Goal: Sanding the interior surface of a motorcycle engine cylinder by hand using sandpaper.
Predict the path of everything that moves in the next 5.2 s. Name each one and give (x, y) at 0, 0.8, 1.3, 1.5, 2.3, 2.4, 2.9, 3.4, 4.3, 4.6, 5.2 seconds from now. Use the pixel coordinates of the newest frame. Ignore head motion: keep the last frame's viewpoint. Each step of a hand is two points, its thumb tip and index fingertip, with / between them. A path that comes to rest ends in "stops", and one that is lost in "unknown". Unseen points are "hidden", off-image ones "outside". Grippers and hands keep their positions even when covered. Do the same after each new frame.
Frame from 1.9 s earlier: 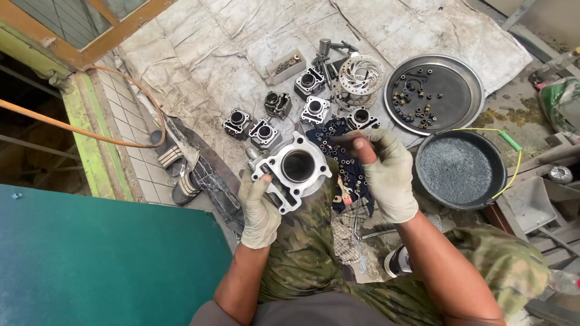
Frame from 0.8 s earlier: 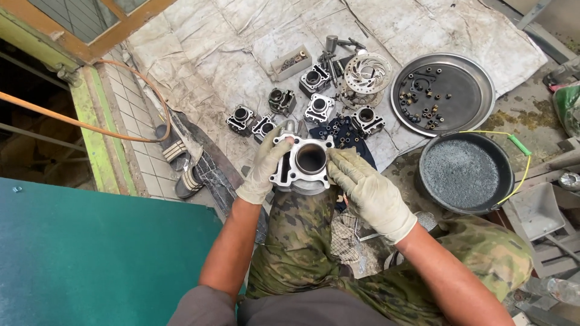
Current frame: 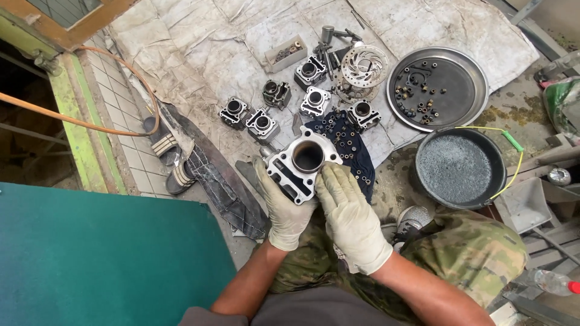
silver finned engine cylinder block: (301, 165) (313, 165) (311, 164) (308, 163) (311, 164) (314, 164) (313, 166) stops
brownish folded sandpaper piece: (327, 168) (348, 149) (334, 165) (336, 164) (341, 159) (350, 150) (327, 180) (337, 163) (316, 185) stops
left hand: (323, 184)/(260, 158) (334, 191)/(271, 160) (332, 188)/(269, 159) (330, 188)/(266, 158) (334, 180)/(273, 154) (338, 188)/(275, 159) (327, 186)/(271, 162) (331, 186)/(271, 161) (324, 189)/(274, 166) (329, 188)/(274, 164) (319, 181)/(272, 164)
right hand: (333, 206)/(317, 178) (359, 173)/(344, 152) (331, 183)/(329, 173) (333, 184)/(329, 170) (340, 186)/(332, 176) (358, 172)/(343, 161) (341, 201)/(318, 193) (350, 196)/(323, 179) (329, 218)/(308, 205) (338, 207)/(314, 197) (344, 193)/(320, 179)

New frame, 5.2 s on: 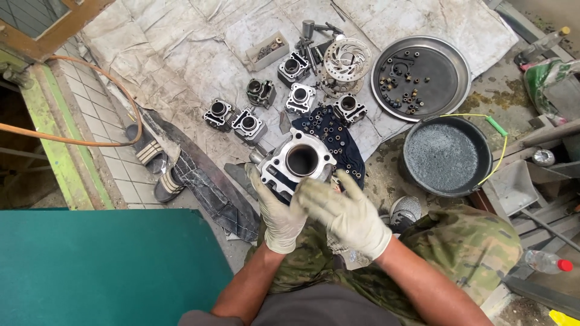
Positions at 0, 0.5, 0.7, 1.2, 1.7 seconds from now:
silver finned engine cylinder block: (295, 168) (298, 170) (295, 169) (256, 171) (200, 188)
brownish folded sandpaper piece: (304, 184) (328, 153) (302, 187) (382, 136) (362, 187)
left hand: (305, 181)/(256, 167) (324, 191)/(260, 169) (307, 186)/(255, 171) (287, 192)/(216, 177) (233, 202)/(157, 204)
right hand: (330, 192)/(305, 179) (345, 180)/(320, 165) (337, 185)/(315, 174) (391, 128)/(387, 120) (367, 181)/(365, 180)

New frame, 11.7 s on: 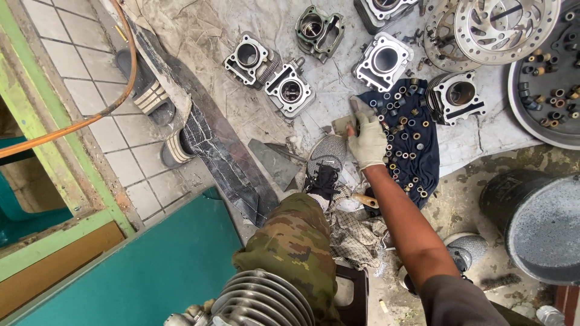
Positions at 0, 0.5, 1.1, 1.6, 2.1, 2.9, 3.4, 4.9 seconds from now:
gray folded sandpaper piece: (353, 112) (357, 111) (431, 248) outside (411, 311) outside outside outside
right hand: (347, 128)/(354, 113) (357, 114)/(362, 107) (452, 269)/(442, 248) outside outside outside outside outside

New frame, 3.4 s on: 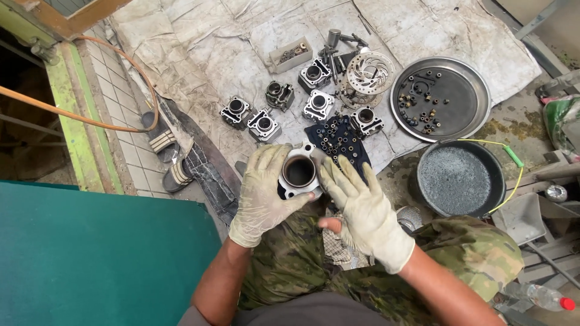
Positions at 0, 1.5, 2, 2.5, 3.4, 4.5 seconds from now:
silver finned engine cylinder block: (296, 177) (290, 177) stops
gray folded sandpaper piece: (319, 160) (307, 154) (308, 160) (303, 153) (289, 134) (308, 166)
left hand: (314, 198)/(295, 147) (307, 196)/(282, 150) (306, 194)/(278, 149) (302, 197)/(275, 152) (307, 201)/(280, 153) (305, 193)/(273, 151)
right hand: (313, 227)/(319, 168) (297, 225)/(309, 164) (296, 236)/(308, 167) (292, 231)/(303, 165) (289, 205)/(294, 143) (301, 225)/(309, 173)

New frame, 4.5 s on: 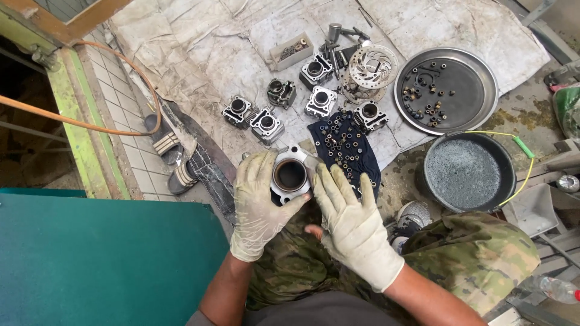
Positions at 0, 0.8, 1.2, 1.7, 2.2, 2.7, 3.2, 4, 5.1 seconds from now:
silver finned engine cylinder block: (289, 178) (294, 177) (294, 177) (292, 179) (291, 177) (292, 177) (293, 178) (298, 179) (301, 182)
gray folded sandpaper piece: (312, 166) (314, 163) (306, 147) (304, 149) (314, 166) (311, 161) (313, 163) (303, 142) (328, 156)
left hand: (310, 194)/(275, 152) (315, 194)/(282, 152) (314, 196)/(282, 154) (310, 197)/(283, 151) (312, 195)/(281, 151) (313, 197)/(282, 151) (312, 198)/(286, 152) (316, 200)/(291, 150) (311, 209)/(291, 150)
right hand: (307, 226)/(313, 173) (319, 229)/(319, 171) (304, 232)/(311, 160) (300, 228)/(305, 157) (302, 235)/(315, 170) (307, 233)/(313, 171) (310, 229)/(313, 171) (307, 205)/(305, 149) (333, 172)/(324, 153)

